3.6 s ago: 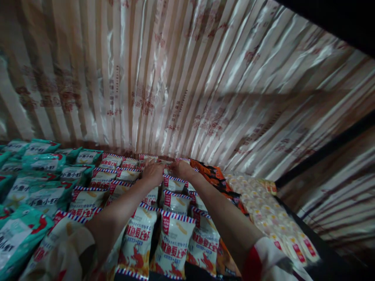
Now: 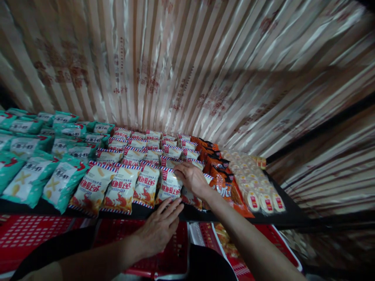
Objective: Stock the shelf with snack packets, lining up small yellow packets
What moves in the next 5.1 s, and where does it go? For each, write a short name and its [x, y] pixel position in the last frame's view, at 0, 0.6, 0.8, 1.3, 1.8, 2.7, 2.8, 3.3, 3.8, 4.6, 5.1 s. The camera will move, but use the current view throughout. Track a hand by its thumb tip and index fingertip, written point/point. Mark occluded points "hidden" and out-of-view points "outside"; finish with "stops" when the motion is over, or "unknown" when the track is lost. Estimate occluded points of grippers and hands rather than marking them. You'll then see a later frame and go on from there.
white shrimp snack bag: [190, 194] [191, 187] [195, 188] [194, 186] [187, 185] [189, 186] [189, 186] [188, 186] [190, 187] stops
left hand: [175, 228]/[180, 220] [174, 222]/[180, 215] [175, 223]/[180, 216] [176, 221]/[182, 212] [172, 214]/[182, 204] [183, 217]/[192, 207] [183, 217]/[191, 205] [185, 216]/[192, 204] stops
right hand: [176, 170]/[173, 172] [193, 174]/[188, 167] [207, 198]/[206, 189] [199, 204]/[201, 190] [195, 206]/[194, 194] [201, 187]/[207, 177] [202, 185]/[208, 177] [203, 176]/[204, 171] [194, 162]/[197, 151] [190, 154]/[196, 150] [191, 152]/[194, 149]

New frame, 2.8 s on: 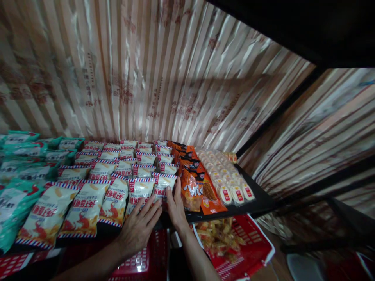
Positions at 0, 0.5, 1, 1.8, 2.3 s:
right hand: [170, 187]/[179, 178] [171, 178]/[176, 173] [163, 165]/[167, 155] [162, 158]/[169, 153] [163, 156]/[167, 153]

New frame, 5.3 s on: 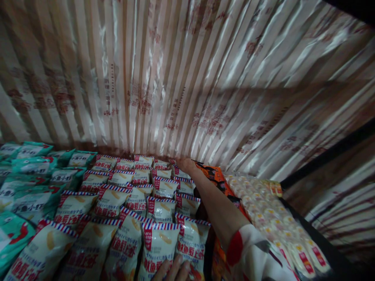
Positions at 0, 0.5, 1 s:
right hand: [176, 161]/[174, 158] [189, 153]/[190, 160] [244, 179]/[227, 181]

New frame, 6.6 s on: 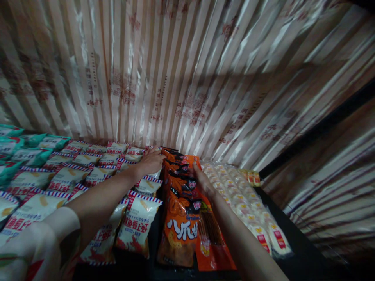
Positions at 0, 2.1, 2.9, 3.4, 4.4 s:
orange and black snack bag: [180, 230] [180, 230] [183, 235] [176, 227] [183, 219]
left hand: [161, 161]/[166, 159] [160, 167]/[164, 168] [170, 249]/[184, 219] outside/[187, 250] outside/[179, 275]

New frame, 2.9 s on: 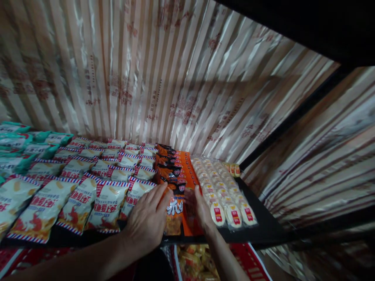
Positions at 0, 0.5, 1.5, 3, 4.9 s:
orange and black snack bag: [173, 211] [169, 207] [174, 201] [166, 200] [165, 203]
left hand: [163, 214]/[173, 194] [156, 243]/[176, 216] [151, 263]/[169, 233] [141, 247]/[156, 231] [150, 229]/[161, 219]
right hand: [195, 185]/[181, 190] [188, 189]/[173, 192] [172, 217]/[176, 211] [175, 205]/[180, 192] unknown

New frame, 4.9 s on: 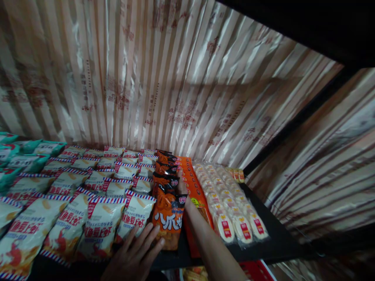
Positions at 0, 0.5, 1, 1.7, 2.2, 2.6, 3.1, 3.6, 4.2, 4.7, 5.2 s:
left hand: [151, 254]/[164, 241] [155, 251]/[162, 240] [156, 251]/[163, 239] [154, 255]/[164, 243] [151, 280]/[162, 257] outside unknown

